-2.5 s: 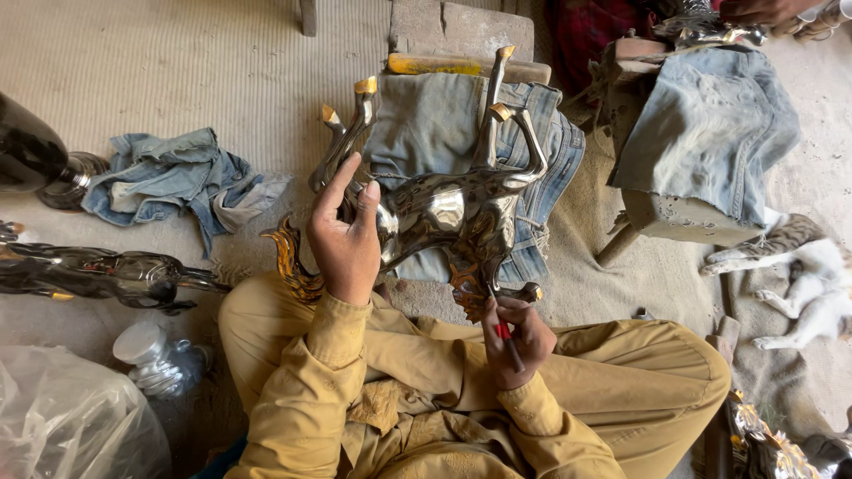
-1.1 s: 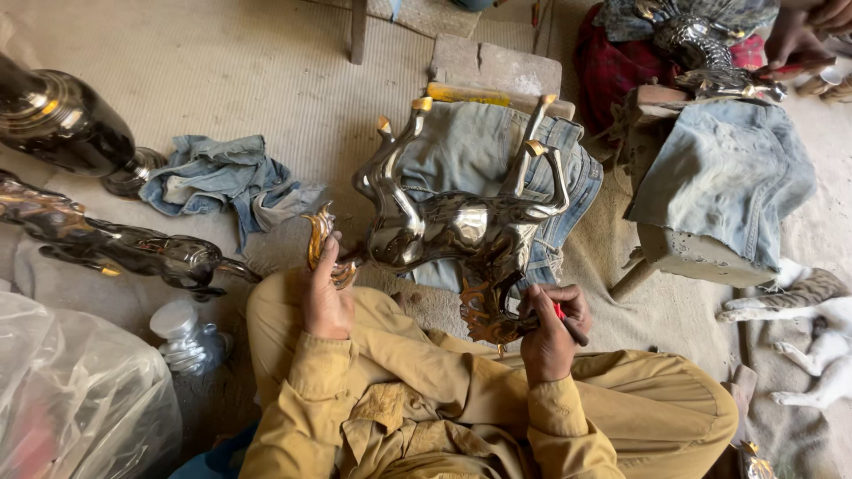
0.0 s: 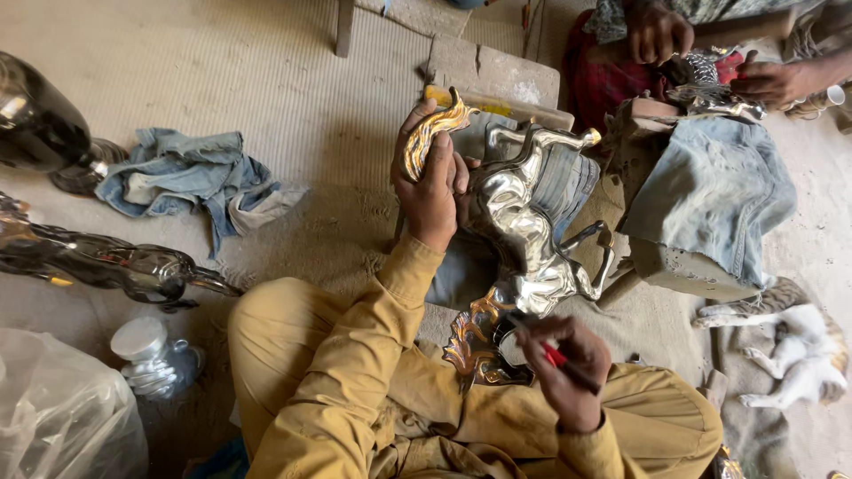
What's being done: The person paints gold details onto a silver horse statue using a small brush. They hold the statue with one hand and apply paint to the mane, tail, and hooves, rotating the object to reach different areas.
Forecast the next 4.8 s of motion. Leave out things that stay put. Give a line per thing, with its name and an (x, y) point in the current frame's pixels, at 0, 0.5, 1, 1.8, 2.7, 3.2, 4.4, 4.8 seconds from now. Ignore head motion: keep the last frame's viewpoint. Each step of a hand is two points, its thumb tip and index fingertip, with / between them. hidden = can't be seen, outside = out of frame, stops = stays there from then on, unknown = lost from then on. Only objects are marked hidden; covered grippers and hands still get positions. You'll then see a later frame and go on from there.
silver horse statue with gold mane and tail: (516, 232) (511, 219) (502, 220) (501, 219) (499, 222) stops
small brush with red grip: (555, 358) (556, 298) (547, 300) (548, 300) (563, 302) (527, 310) (551, 329) (535, 312)
left hand: (443, 135)/(436, 101) (441, 140)/(432, 105) (429, 139)/(421, 105) (423, 142)/(415, 109) (421, 143)/(413, 111) stops
right hand: (524, 336)/(536, 340) (524, 282)/(539, 288) (516, 293)/(529, 296) (517, 292)/(531, 296) (533, 296)/(534, 283) (515, 298)/(512, 288) (524, 318)/(532, 311) (514, 299)/(519, 290)

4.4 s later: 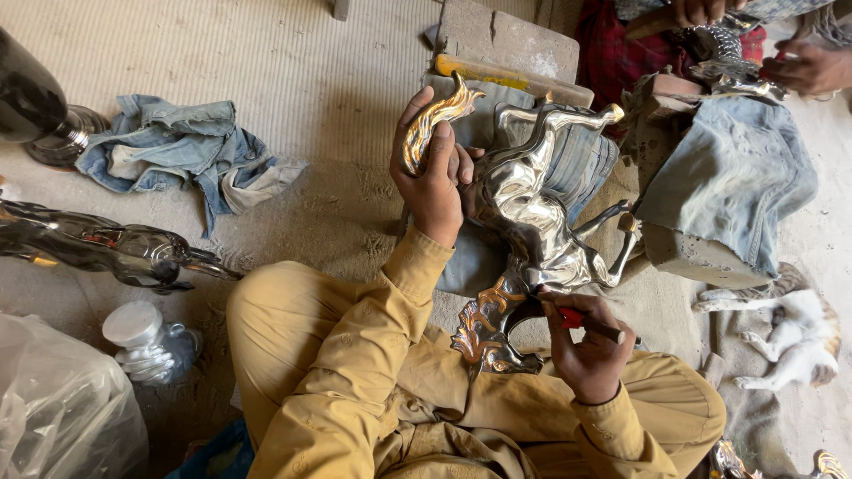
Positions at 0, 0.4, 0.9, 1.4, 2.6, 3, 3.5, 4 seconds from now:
small brush with red grip: (575, 318) (560, 300) (562, 292) (563, 293) (584, 342) (561, 343) (562, 341) (546, 349)
left hand: (445, 124)/(437, 90) (445, 126)/(435, 91) (446, 125)/(436, 90) (443, 127)/(434, 91) (435, 126)/(425, 91) stops
right hand: (547, 306)/(556, 299) (537, 287)/(543, 278) (538, 285)/(545, 275) (537, 285)/(546, 273) (555, 318)/(568, 313) (540, 312)/(548, 323) (539, 312)/(546, 325) (525, 321)/(532, 332)

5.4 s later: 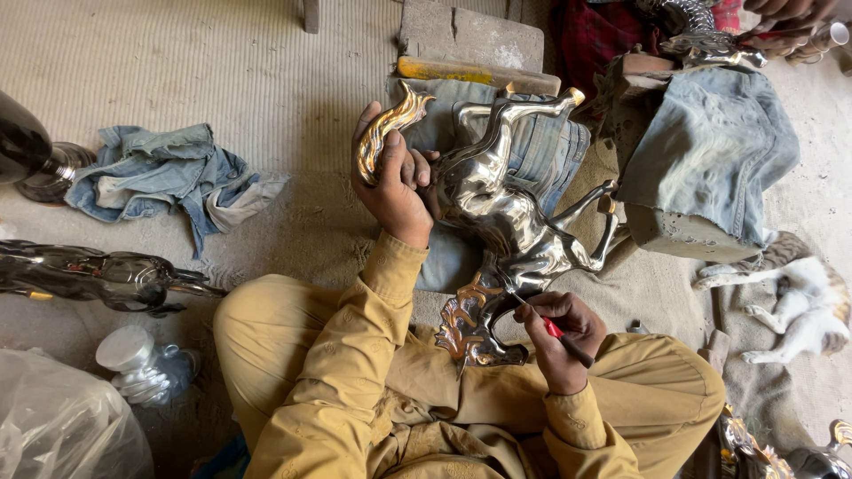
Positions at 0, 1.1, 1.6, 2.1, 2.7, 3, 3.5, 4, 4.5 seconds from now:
silver horse statue with gold mane and tail: (497, 209) (498, 209) (497, 216) (507, 243) (461, 190) (476, 182) (497, 188) (499, 194) (500, 196)
small brush with red grip: (555, 331) (526, 351) (606, 321) (651, 293) (583, 283) (575, 301) (548, 295) (534, 269) (543, 270)
left hand: (394, 136)/(381, 103) (393, 135)/(380, 105) (389, 143)/(379, 115) (363, 187)/(396, 212) (611, 65)/(602, 55) (631, 129)/(621, 151) (592, 134)/(594, 96) (575, 116)/(574, 103) (575, 108)/(573, 100)
right hand: (528, 305)/(538, 316) (500, 324)/(518, 339) (585, 287)/(584, 300) (634, 262)/(642, 270) (557, 264)/(565, 274) (553, 286)/(560, 296) (529, 288)/(542, 280) (512, 254)/(521, 253) (512, 255)/(523, 258)

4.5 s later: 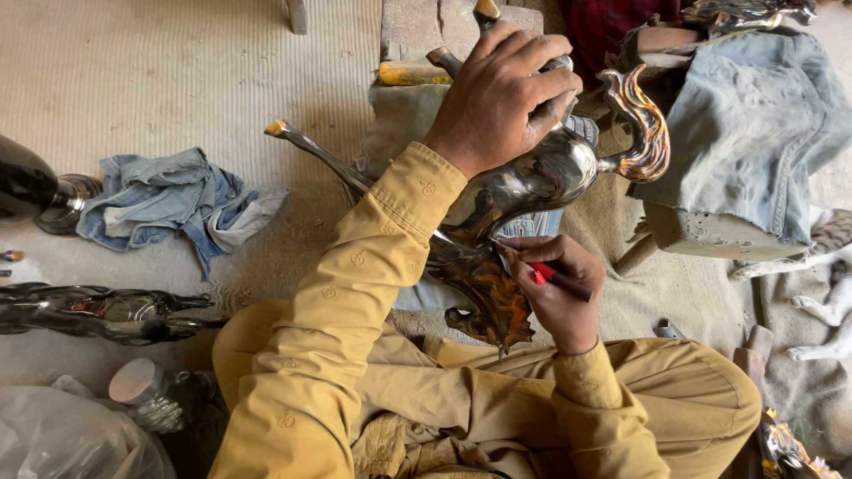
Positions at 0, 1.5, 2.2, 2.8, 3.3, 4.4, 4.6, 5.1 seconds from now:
small brush with red grip: (546, 273) (548, 270) (532, 302) (509, 311) (526, 300) (515, 306) (533, 297) (509, 309)
left hand: (571, 94)/(568, 84) (567, 92)/(570, 82) (576, 98)/(575, 86) (577, 92)/(575, 84) (576, 95)/(574, 83) (585, 102)/(589, 84) (525, 192)/(530, 148) (516, 220)/(505, 153)
right hand: (513, 258)/(524, 261) (517, 254)/(527, 253) (513, 270)/(524, 283) (490, 290)/(501, 294) (505, 269)/(516, 280) (496, 285)/(503, 287) (509, 286)/(520, 276) (488, 287)/(497, 283)

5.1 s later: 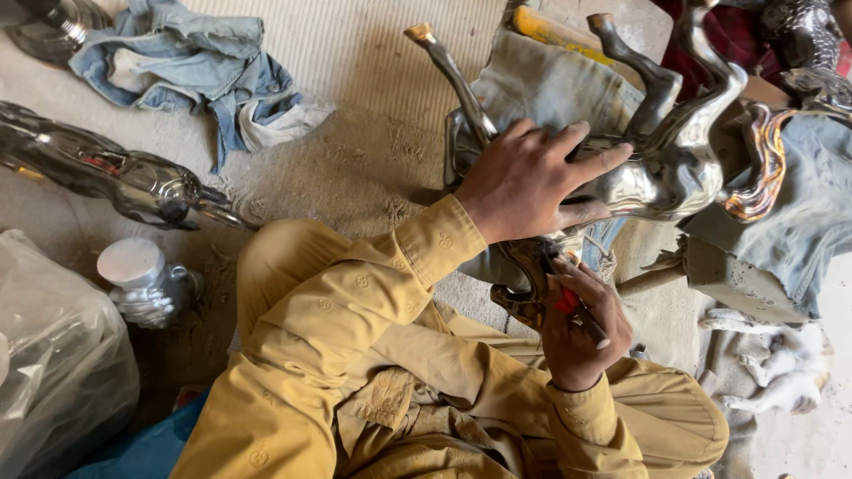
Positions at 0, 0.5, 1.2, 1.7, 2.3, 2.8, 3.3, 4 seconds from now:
small brush with red grip: (572, 303) (590, 297) (595, 306) (594, 316) (595, 333) (606, 336) (579, 302) (592, 298)
right hand: (553, 277)/(568, 275) (566, 280)/(582, 275) (567, 291)/(575, 281) (572, 303)/(577, 292) (570, 311)/(578, 312) (578, 310)/(585, 308) (561, 274)/(575, 278) (574, 291)/(574, 276)

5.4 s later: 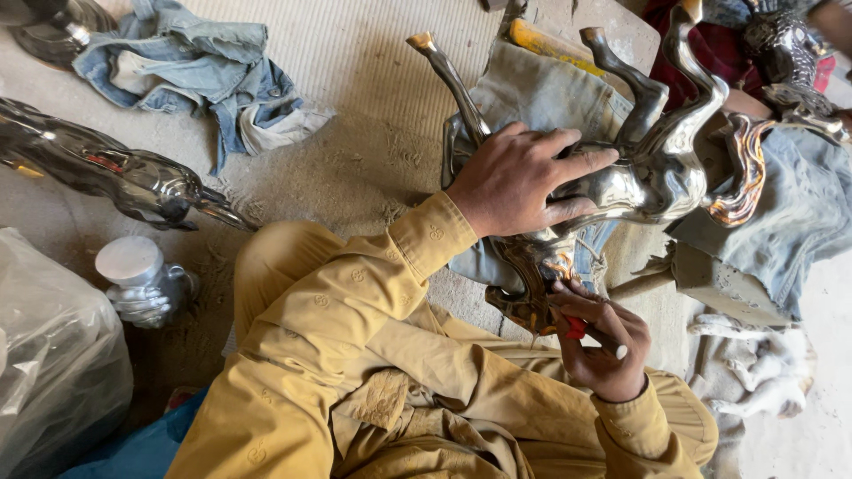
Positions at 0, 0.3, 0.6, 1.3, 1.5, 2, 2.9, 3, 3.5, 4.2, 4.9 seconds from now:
silver horse statue with gold mane and tail: (579, 186) (577, 187) (578, 182) (569, 181) (570, 189) (578, 241) (549, 231) (544, 232) (535, 224) (539, 234) (543, 235)
small brush with red grip: (582, 327) (581, 332) (587, 337) (736, 98) (737, 124) (721, 262) (647, 298) (650, 291) (639, 298) (622, 318) (620, 325)
left hand: (591, 216)/(612, 151) (590, 216)/(613, 153) (585, 197)/(601, 146) (501, 145)/(481, 124) (504, 148)/(477, 121) (607, 148)/(601, 104) (571, 148)/(580, 91) (559, 159)/(566, 98) (477, 281)/(488, 210) (477, 282)/(489, 217) (478, 283)/(493, 220)
right hand: (562, 307)/(564, 304) (559, 315)/(571, 304) (566, 313)/(569, 314) (698, 82)/(714, 78) (706, 104)/(721, 104) (711, 245)/(706, 245) (630, 282)/(636, 281) (631, 277)/(637, 276) (612, 283)/(623, 281) (601, 289)/(609, 300) (594, 303)/(600, 309)

